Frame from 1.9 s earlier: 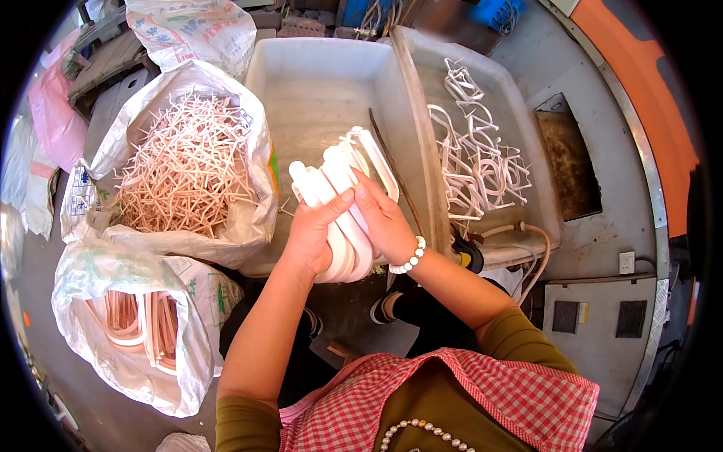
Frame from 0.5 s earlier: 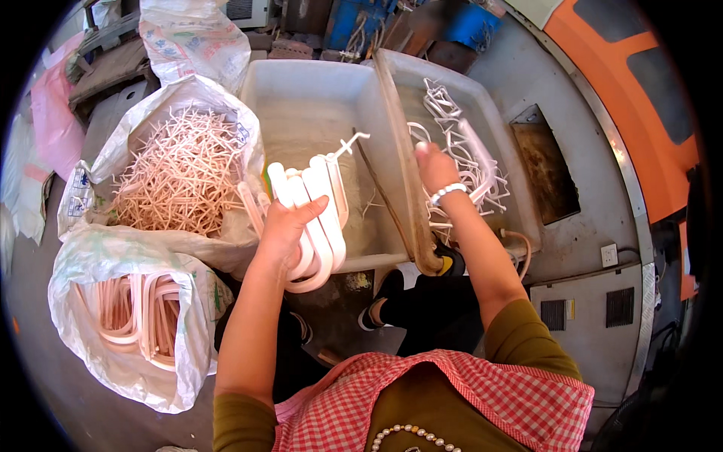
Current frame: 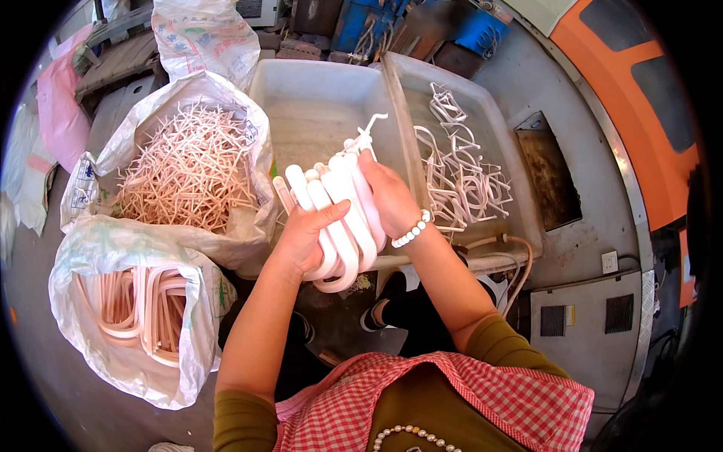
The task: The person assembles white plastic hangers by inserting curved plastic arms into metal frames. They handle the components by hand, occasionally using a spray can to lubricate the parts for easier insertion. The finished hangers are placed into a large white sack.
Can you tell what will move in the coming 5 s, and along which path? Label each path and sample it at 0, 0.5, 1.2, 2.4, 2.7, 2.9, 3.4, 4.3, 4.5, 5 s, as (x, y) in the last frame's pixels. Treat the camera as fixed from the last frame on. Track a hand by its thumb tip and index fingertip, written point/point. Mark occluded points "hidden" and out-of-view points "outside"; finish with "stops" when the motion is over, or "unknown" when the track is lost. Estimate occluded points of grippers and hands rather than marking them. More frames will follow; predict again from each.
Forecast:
bundle of curved white plastic pieces: (337, 220) (336, 224) (328, 223) (319, 214) (313, 212) (322, 216) (344, 214) (379, 206) (377, 207) (383, 209)
thin white plastic sprue: (366, 133) (364, 128) (331, 101) (517, 78) hidden hidden hidden hidden hidden hidden
black and yellow cloth: (459, 254) (459, 254) (459, 254) (459, 254) (459, 254) (459, 254) (459, 254) (459, 254) (457, 261) (434, 153)
left hand: (344, 203)/(343, 184) (352, 208)/(351, 189) (342, 203)/(333, 177) (328, 193)/(322, 174) (322, 195)/(312, 170) (329, 202)/(317, 174) (346, 202)/(334, 183) (384, 199)/(373, 187) (384, 198)/(375, 184) (396, 190)/(388, 176)
right hand: (364, 150)/(338, 165) (375, 125)/(350, 141) (349, 125)/(341, 109) (543, 76)/(535, 49) (389, 78)/(324, 87) (452, 118)/(368, 109) (486, 165)/(443, 158) (449, 249)/(448, 251) (453, 266)/(456, 263) (416, 172)/(417, 162)

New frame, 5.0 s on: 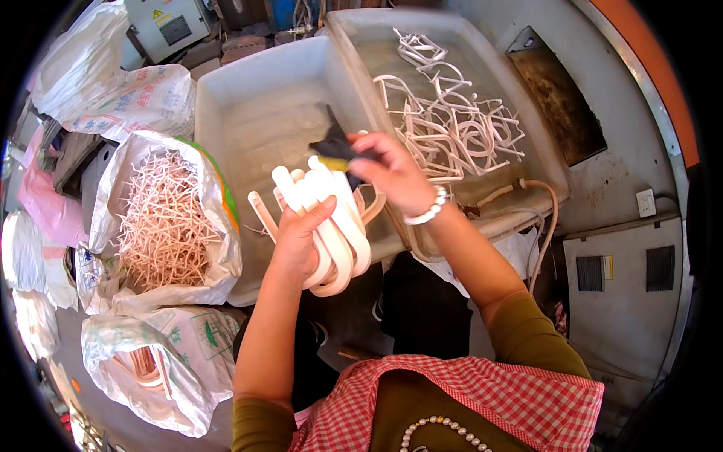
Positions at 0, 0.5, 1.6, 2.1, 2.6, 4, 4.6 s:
bundle of curved white plastic pieces: (324, 224) (312, 227) (309, 233) (319, 231) (324, 228) (320, 226) (323, 222)
black and yellow cloth: (339, 154) (335, 151) (461, 228) (452, 245) (468, 233) stops
left hand: (332, 199)/(325, 179) (321, 204)/(317, 186) (313, 215)/(308, 192) (318, 213)/(310, 192) (317, 210)/(310, 190) (306, 203)/(308, 193) (307, 203)/(309, 193)
right hand: (355, 165)/(354, 150) (350, 127)/(349, 124) (468, 207)/(468, 203) (452, 224)/(455, 226) (482, 222)/(475, 217) (549, 284)/(522, 250) (519, 238)/(513, 224)

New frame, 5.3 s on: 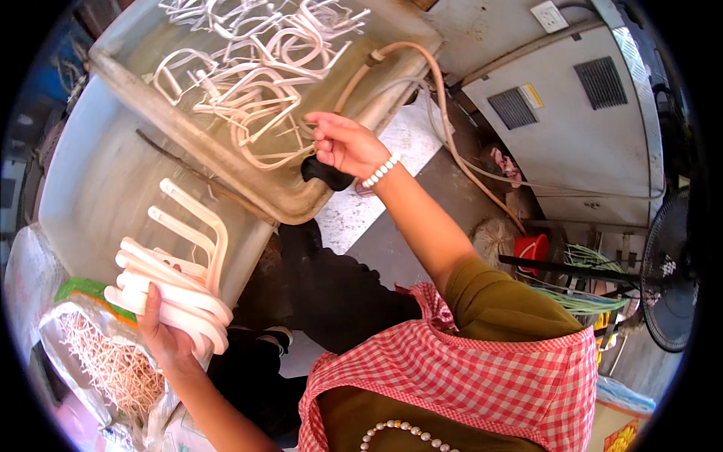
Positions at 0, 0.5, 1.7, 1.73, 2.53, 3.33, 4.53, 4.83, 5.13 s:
bundle of curved white plastic pieces: (175, 285) (169, 284) (177, 291) (176, 290) (152, 321) (152, 327) (154, 326) (163, 329) (166, 329)
red spray can: (365, 188) (365, 188) (404, 165) (406, 158) (158, 280) (134, 269) (125, 278) (110, 314) (112, 323)
left hand: (151, 288)/(146, 265) (151, 289)/(144, 269) (149, 291)/(147, 266) (149, 290)/(147, 265) (131, 309)/(122, 285) (128, 309)/(120, 287) (134, 308)/(126, 284) (141, 307)/(132, 278) (146, 306)/(137, 275)
right hand: (324, 118)/(310, 117) (262, 146)/(272, 146) (419, 155)/(429, 133) (428, 145)/(432, 123) (147, 296)/(82, 260) (143, 286)/(100, 258) (137, 286)/(93, 264) (127, 321)/(80, 307) (127, 327)/(85, 318)

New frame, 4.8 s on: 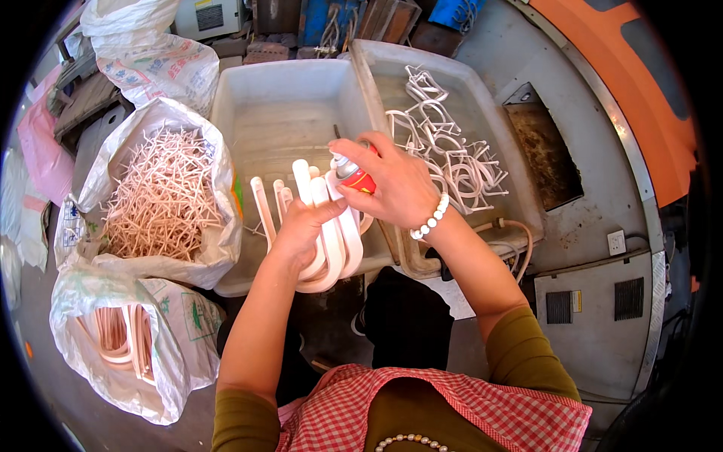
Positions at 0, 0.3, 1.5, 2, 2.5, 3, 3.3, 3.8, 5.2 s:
bundle of curved white plastic pieces: (322, 226) (321, 229) (318, 220) (318, 230) (334, 226) (345, 228) (335, 241) (317, 240) (313, 218)
black and yellow cloth: (441, 263) (441, 263) (441, 263) (441, 263) (441, 263) (425, 235) (341, 209) (355, 156) (410, 234)
red spray can: (357, 176) (350, 180) (487, 254) (461, 299) (454, 302) stops
left hand: (344, 200)/(342, 185) (348, 204)/(344, 188) (335, 208)/(330, 194) (324, 207)/(312, 195) (340, 205)/(330, 195) (361, 217)/(355, 201) (359, 220)/(355, 199) (343, 221)/(340, 204) (322, 206)/(318, 186)
right hand: (348, 192)/(342, 148) (345, 194)/(331, 154) (494, 232)/(518, 219) (461, 296)/(481, 294) (446, 286)/(464, 277) (429, 233)/(428, 233) (337, 195)/(340, 191) (313, 179)/(314, 173) (429, 223)/(429, 223)

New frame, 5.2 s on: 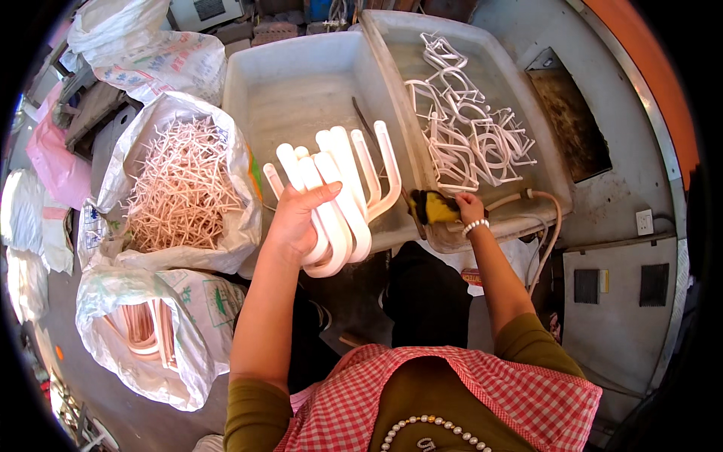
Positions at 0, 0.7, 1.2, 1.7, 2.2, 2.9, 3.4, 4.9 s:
bundle of curved white plastic pieces: (328, 198) (328, 200) (322, 208) (313, 200) (312, 214) (321, 211) stops
black and yellow cloth: (434, 207) (429, 222) stops
left hand: (335, 185)/(331, 164) (342, 186)/(336, 164) (302, 182)/(301, 153) (304, 203)/(308, 159) (280, 177)/(270, 155) (304, 168)/(304, 165) (312, 181)/(309, 169) (317, 201)/(321, 174)
right hand: (454, 194)/(453, 194) (390, 176)/(385, 159) (366, 195)/(356, 188) (348, 167)/(350, 152) (330, 228)/(332, 210) (344, 225)/(344, 205) (344, 230)/(345, 208) (340, 225)/(333, 210)

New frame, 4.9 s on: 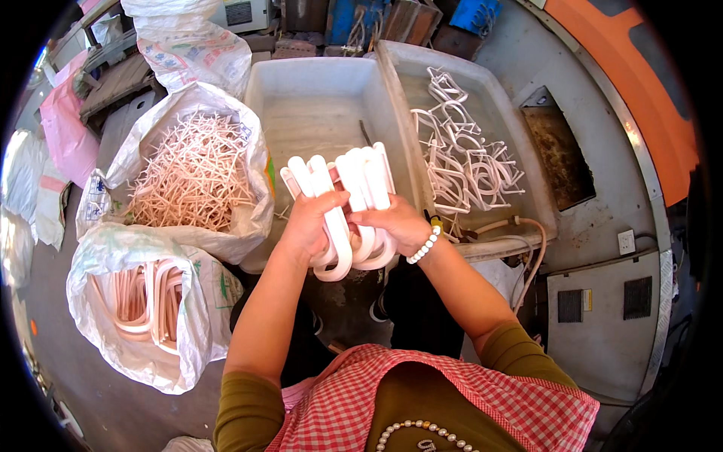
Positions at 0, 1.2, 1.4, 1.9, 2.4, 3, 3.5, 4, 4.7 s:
bundle of curved white plastic pieces: (345, 206) (350, 197) (353, 211) (354, 226) (342, 234) (92, 356) hidden (74, 402) (146, 446)
left hand: (341, 192)/(344, 172) (277, 161)/(330, 169) (289, 164)/(356, 160) (300, 219)/(397, 199) (363, 245)/(398, 218) (154, 440)/(136, 324) (53, 356)/(32, 323) (102, 425)/(72, 365) outside/(142, 434)
right hand: (358, 216)/(351, 204) (408, 219)/(402, 214) (397, 212)/(394, 209) (349, 225)/(346, 215) (323, 224)/(318, 217) (345, 185)/(331, 159) (160, 249)/(163, 209) (135, 247)/(128, 213) (150, 245)/(162, 239)

